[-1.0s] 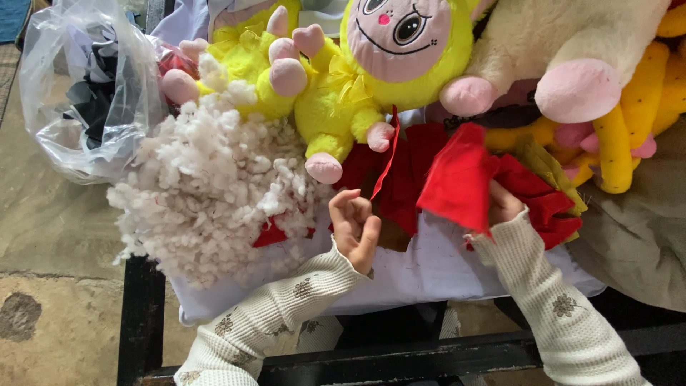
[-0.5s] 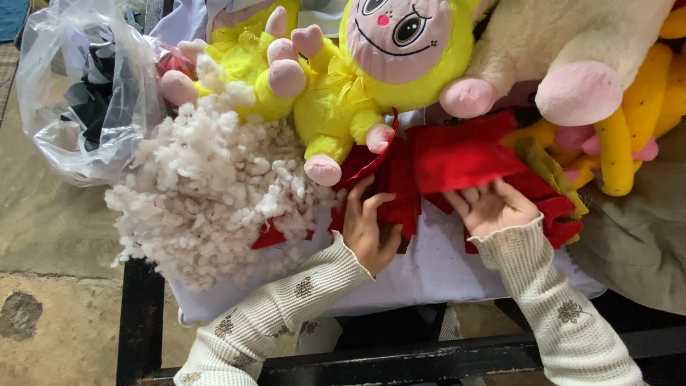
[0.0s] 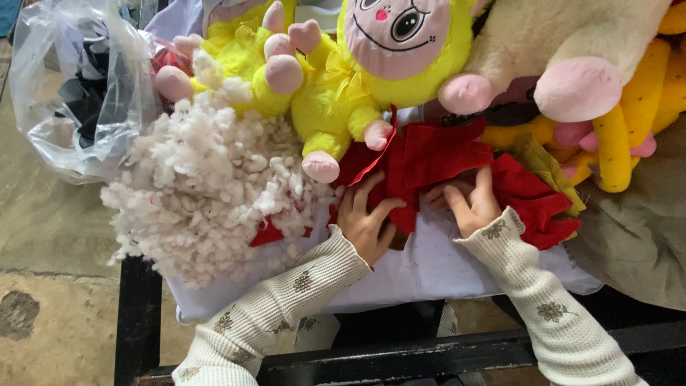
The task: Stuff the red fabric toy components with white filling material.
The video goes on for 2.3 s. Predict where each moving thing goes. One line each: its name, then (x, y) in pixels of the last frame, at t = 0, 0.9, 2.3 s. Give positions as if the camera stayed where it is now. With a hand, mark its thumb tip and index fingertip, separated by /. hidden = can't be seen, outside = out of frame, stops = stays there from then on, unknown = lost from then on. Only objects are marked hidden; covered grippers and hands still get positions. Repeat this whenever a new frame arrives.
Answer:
small red fabric piece: hidden (408, 208) (385, 191)
left hand: (389, 222)/(399, 202) (356, 194)/(383, 194) (388, 226)/(372, 238)
right hand: (449, 188)/(468, 156) (449, 191)/(442, 189) (433, 196)/(427, 189)

